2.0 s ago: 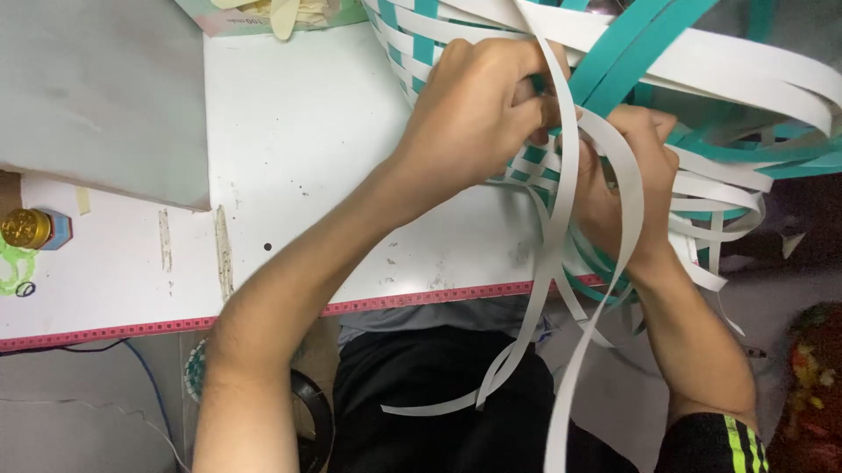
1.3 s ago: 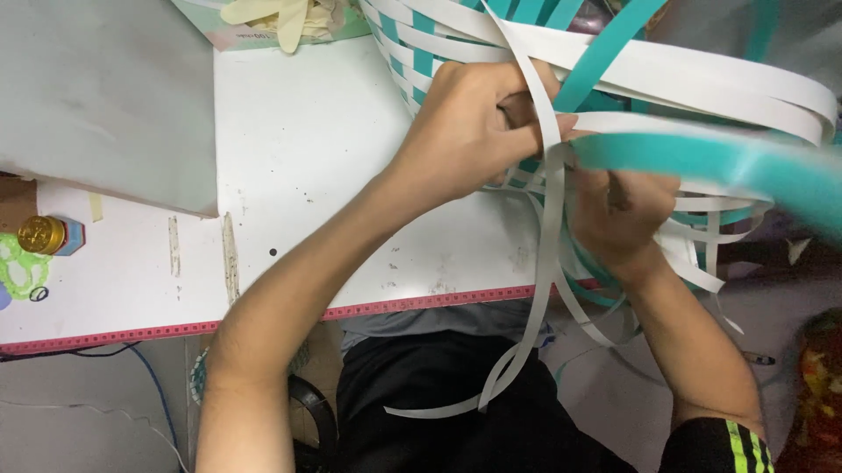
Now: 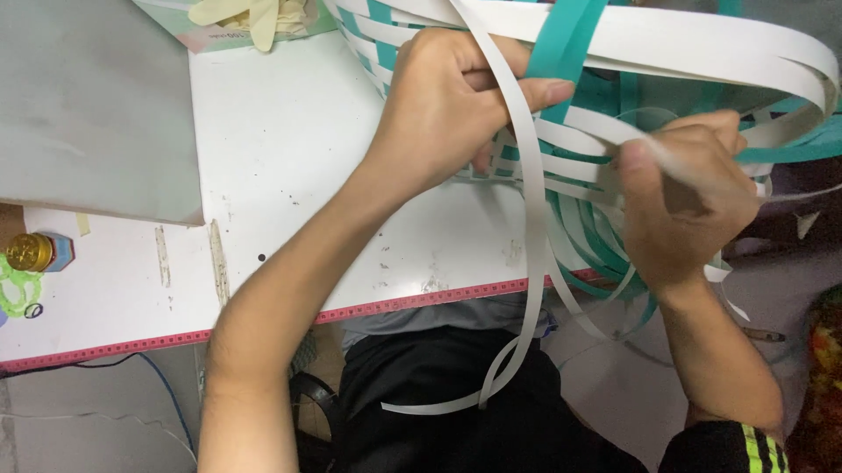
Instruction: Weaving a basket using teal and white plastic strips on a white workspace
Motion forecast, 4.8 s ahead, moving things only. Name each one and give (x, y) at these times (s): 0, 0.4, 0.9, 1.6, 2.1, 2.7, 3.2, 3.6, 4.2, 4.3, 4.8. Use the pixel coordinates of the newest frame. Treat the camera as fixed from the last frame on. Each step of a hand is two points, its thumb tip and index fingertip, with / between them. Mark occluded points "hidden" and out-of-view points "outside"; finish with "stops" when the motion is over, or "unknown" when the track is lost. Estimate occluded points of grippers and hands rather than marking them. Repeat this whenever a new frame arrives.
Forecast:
teal and white woven basket: (576, 81) (579, 85) (553, 91) (550, 97) (533, 99) (536, 105) (528, 109) (523, 110) (539, 106) (538, 100) (545, 106)
left hand: (573, 88)/(505, 124) (572, 87)/(510, 124) (551, 74)/(530, 101) (491, 126)/(498, 101) (483, 168)/(358, 75) (521, 158)/(380, 91) (525, 153)/(388, 84) (528, 146)/(387, 90) (589, 124)/(560, 141) (583, 125)/(566, 127) (546, 115)/(561, 86)
right hand: (635, 140)/(625, 165) (566, 269)/(603, 231) unknown

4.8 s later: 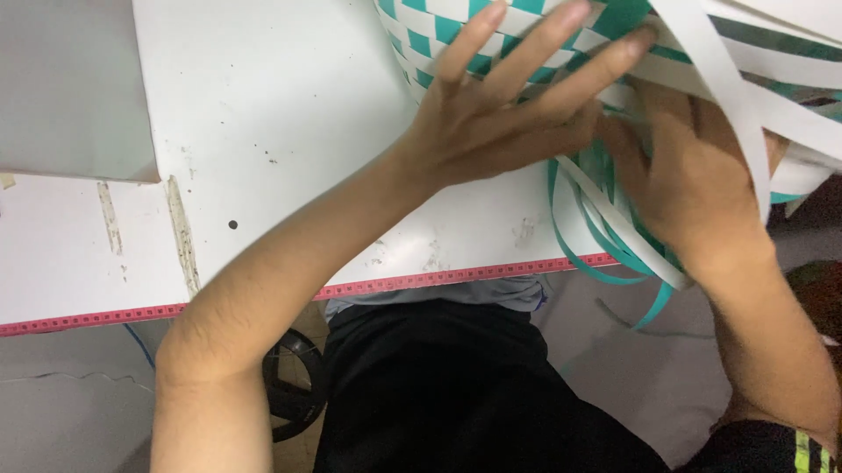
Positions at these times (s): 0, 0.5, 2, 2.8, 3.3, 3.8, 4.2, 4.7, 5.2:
teal and white woven basket: (599, 66) (595, 70) (614, 83) (602, 79) (611, 72) (614, 62) stops
left hand: (603, 79)/(636, 41) (584, 66)/(628, 28) (607, 102)/(646, 67) (589, 53)/(570, 83) (600, 60)/(558, 90) (607, 76)/(587, 87) (595, 85)/(586, 85) (573, 90)/(603, 65) (571, 93)/(562, 93)
right hand: (612, 105)/(641, 46) (619, 108)/(656, 51) (588, 189)/(611, 166) (589, 168)/(553, 169) (580, 169)/(555, 183) (588, 182)/(586, 164) (613, 149)/(593, 141) (592, 150)/(586, 149) (595, 149)/(588, 147)

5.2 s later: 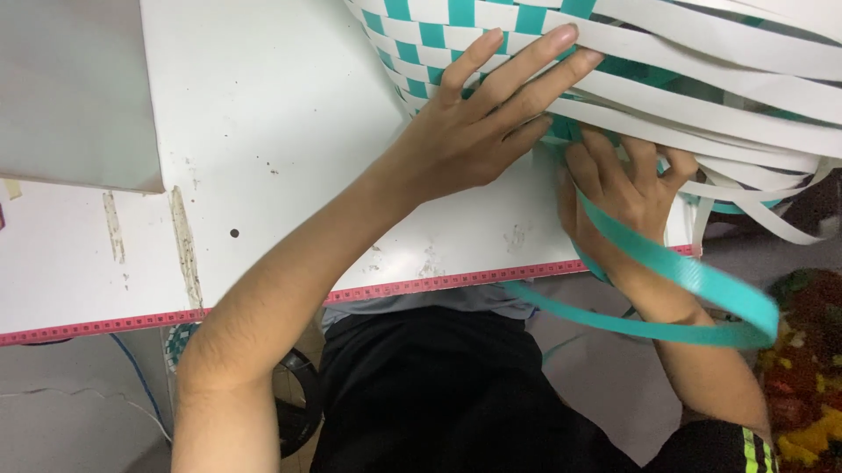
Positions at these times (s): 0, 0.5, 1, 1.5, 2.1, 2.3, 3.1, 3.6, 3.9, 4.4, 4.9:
left hand: (554, 105)/(547, 105) (562, 105)/(587, 75) (558, 98)/(560, 89) (556, 82)/(556, 94) (550, 77)/(541, 102) (553, 76)/(541, 101) (552, 75)/(544, 96) (554, 76)/(542, 98) (546, 75)/(536, 114) (588, 97)/(570, 120) (564, 79)/(532, 129)
right hand: (580, 158)/(573, 155) (591, 155)/(569, 149) (576, 158)/(570, 138) (579, 156)/(583, 146) (580, 152)/(577, 140) (578, 157)/(567, 160) (587, 152)/(600, 127) (588, 151)/(594, 135) (583, 159)/(577, 143) (576, 155)/(559, 162) (578, 137)/(576, 150)

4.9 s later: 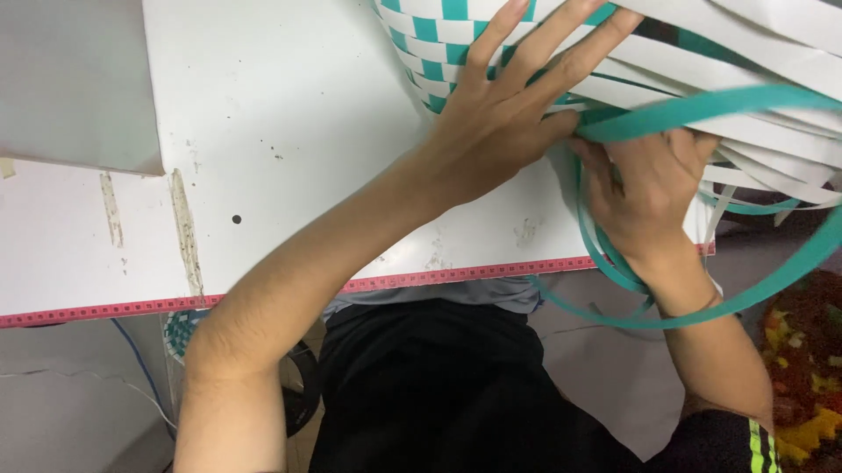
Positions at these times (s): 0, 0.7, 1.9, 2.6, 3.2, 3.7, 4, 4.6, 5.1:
teal and white woven basket: (605, 66) (604, 66) (601, 64) (599, 65) (592, 63) (587, 56) (597, 56) (609, 60) (613, 63)
left hand: (587, 65)/(550, 118) (543, 58)/(532, 126) (553, 65)/(536, 130) (576, 85)/(554, 138) (494, 142)/(564, 129) (597, 209)/(640, 75) (563, 87)/(619, 100) (599, 80)/(621, 47) (559, 71)/(560, 86)
right hand: (598, 128)/(595, 141) (592, 155)/(597, 150) (604, 126)/(618, 140) (621, 124)/(610, 144) (608, 116)/(591, 144) (594, 131)/(599, 131) (592, 125)/(590, 125) (576, 127)/(591, 123) (586, 109)/(588, 107)

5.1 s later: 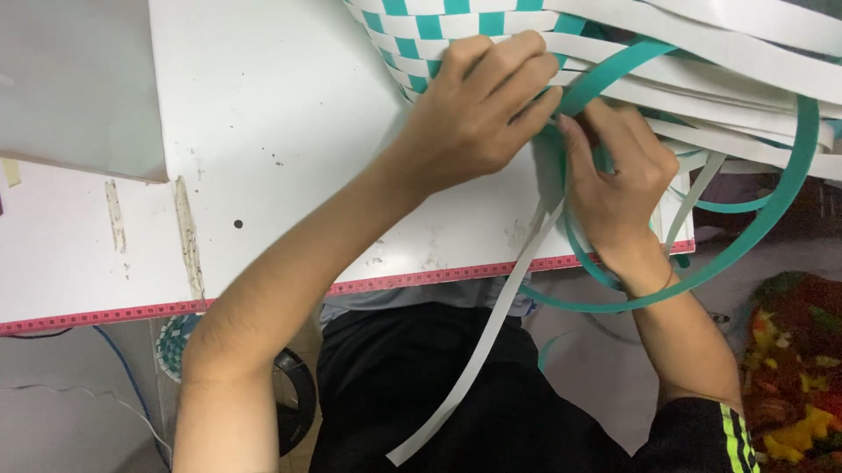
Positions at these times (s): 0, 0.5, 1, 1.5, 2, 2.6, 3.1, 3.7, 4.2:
teal and white woven basket: (592, 68) (591, 74) (583, 74) (587, 56) (585, 56) (583, 68) (580, 68) (568, 53) (583, 51)
left hand: (543, 74)/(545, 88) (547, 108)/(556, 83) (552, 118)/(544, 136) (538, 68)/(561, 84) (551, 54)/(566, 52) (548, 68)/(576, 44) (503, 72)/(557, 90) (544, 118)/(524, 175) (531, 71)/(607, 70)
right hand: (570, 111)/(572, 109) (578, 122)/(573, 131) (568, 130)/(571, 123) (577, 113)/(569, 120) (577, 106)/(575, 139) (581, 105)/(597, 144) (577, 107)/(595, 99) (595, 85)/(601, 148) (569, 92)/(578, 132)

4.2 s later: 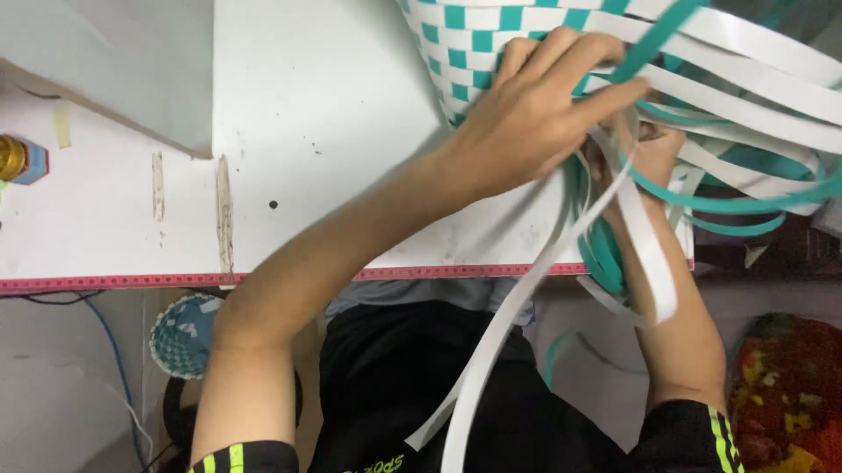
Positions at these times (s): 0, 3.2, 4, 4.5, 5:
teal and white woven basket: (618, 74) (622, 85) (608, 96) (616, 92) (640, 83)
right hand: (600, 109)/(605, 146) (597, 149)/(588, 158) (596, 172)/(579, 156) (574, 183)/(574, 151) (638, 114)/(649, 102)

